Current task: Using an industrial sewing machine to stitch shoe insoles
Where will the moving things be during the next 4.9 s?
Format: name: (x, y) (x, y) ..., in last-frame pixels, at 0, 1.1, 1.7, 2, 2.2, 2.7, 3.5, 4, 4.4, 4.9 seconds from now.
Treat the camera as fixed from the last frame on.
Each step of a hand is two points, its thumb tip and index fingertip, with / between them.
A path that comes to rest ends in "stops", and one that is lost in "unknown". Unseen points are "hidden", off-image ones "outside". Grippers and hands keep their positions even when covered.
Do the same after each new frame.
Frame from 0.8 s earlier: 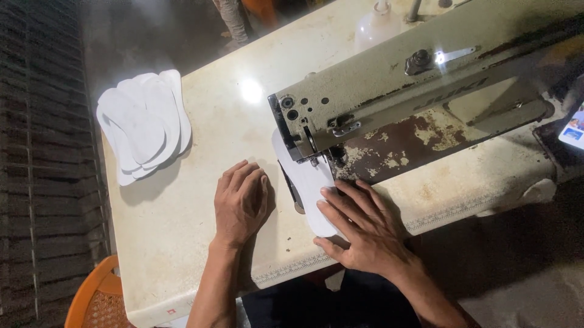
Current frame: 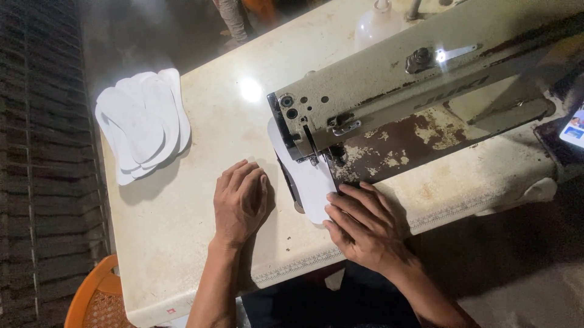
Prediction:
white shoe insole: (302, 170) (294, 160) (288, 145) (286, 141) (284, 137) (283, 133) (278, 132) (266, 170) (271, 181) (302, 204)
left hand: (263, 177)/(264, 172) (266, 180)/(264, 165) (297, 171)/(302, 143) (298, 171)/(301, 147) (298, 170)/(303, 148) (296, 169)/(303, 144) (291, 159)/(295, 129) (285, 191)/(278, 166) (283, 204)/(271, 180) (320, 253)/(307, 221)
right hand: (325, 221)/(327, 208) (317, 220)/(323, 191) (314, 217)/(321, 189) (307, 214)/(321, 186) (306, 214)/(320, 184) (304, 214)/(318, 180) (307, 213)/(320, 181) (310, 214)/(323, 183) (311, 214)/(324, 183) (317, 216)/(325, 188)

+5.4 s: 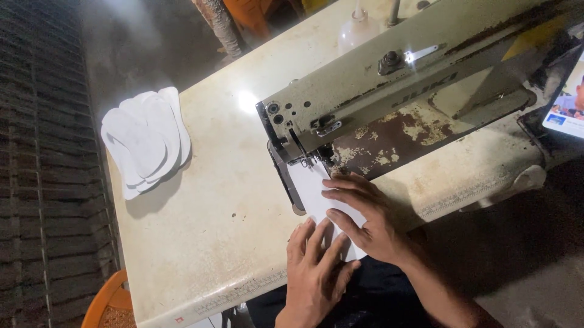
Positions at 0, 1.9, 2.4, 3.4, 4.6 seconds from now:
white shoe insole: (323, 205) (299, 176) (301, 173) (306, 170) (313, 169)
white shoe insole: hidden outside outside (335, 259) (340, 263)
left hand: (357, 260)/(343, 234) outside outside (309, 281)/(315, 249) (325, 248)/(322, 223)
right hand: (330, 212)/(323, 194) (314, 227)/(314, 204) (317, 227)/(318, 205) (336, 225)/(315, 205) (342, 219)/(333, 208)

